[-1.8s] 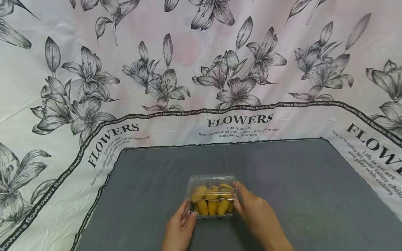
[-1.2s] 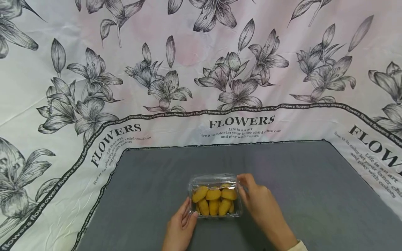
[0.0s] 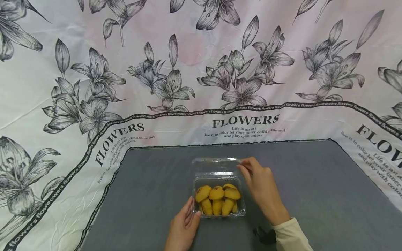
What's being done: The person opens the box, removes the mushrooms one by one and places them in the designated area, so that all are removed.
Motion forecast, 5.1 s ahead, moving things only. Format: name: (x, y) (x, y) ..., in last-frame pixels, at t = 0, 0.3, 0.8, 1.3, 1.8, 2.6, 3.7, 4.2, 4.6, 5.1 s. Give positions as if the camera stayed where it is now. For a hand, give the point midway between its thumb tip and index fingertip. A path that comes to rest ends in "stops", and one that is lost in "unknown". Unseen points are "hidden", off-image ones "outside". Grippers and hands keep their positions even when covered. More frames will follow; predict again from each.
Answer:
clear plastic box lid: (217, 168) (216, 164) (216, 161) (216, 159) (215, 158) (215, 159) (216, 166) stops
right hand: (242, 165) (241, 163) (240, 161) (239, 162) (240, 161) (239, 164) (239, 166) (240, 165) (232, 184) (233, 194)

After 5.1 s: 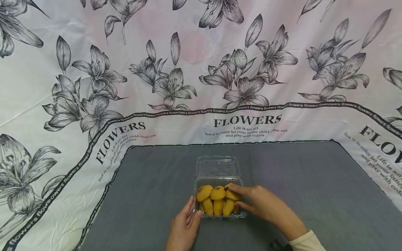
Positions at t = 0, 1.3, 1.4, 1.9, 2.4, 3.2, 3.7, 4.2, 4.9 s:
yellow mushroom: (231, 201) (235, 197) (236, 196) (244, 189) (251, 182) (251, 181) (252, 182) stops
right hand: (234, 194) (239, 187) (240, 186) (247, 180) (254, 174) (254, 171) (254, 172) (254, 174) (238, 178)

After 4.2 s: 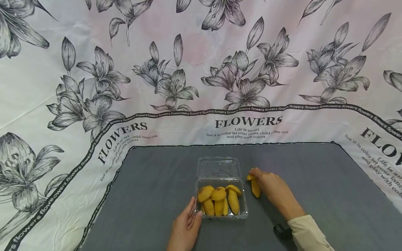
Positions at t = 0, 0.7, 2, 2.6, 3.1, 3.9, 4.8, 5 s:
yellow mushroom: (219, 201) (219, 201) (218, 202) (220, 201) (222, 200) (234, 192) (259, 182) (264, 181)
right hand: (255, 174) (239, 178) (221, 195) (224, 195) (227, 192) (240, 183) (263, 172) (267, 172)

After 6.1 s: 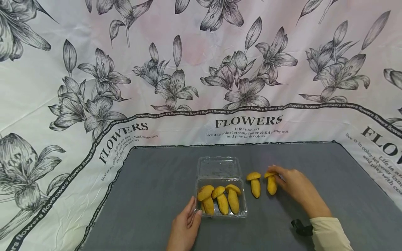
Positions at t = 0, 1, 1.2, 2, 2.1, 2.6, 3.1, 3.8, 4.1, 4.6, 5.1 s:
right hand: (273, 173) (271, 173) (272, 173) (268, 170) (265, 170) (242, 171) (223, 177) (209, 192) (208, 192) (208, 192) (211, 186)

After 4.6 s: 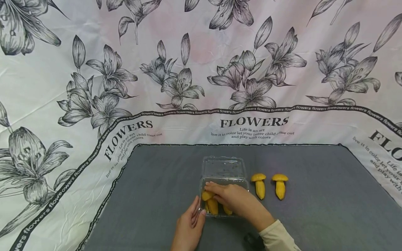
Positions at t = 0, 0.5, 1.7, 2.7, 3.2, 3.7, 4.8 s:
yellow mushroom: (212, 201) (214, 198) (232, 187) (260, 181) (277, 180) (292, 182) (298, 187)
right hand: (212, 192) (216, 186) (235, 176) (262, 170) (279, 169) (294, 171) (299, 177)

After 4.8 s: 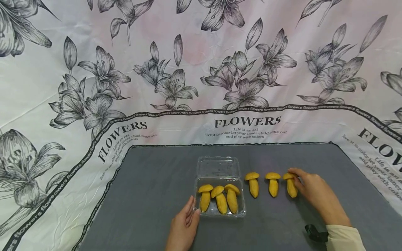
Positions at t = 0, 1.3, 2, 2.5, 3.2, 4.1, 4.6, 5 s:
right hand: (291, 175) (294, 177) (269, 169) (235, 180) (220, 189) (223, 191) stops

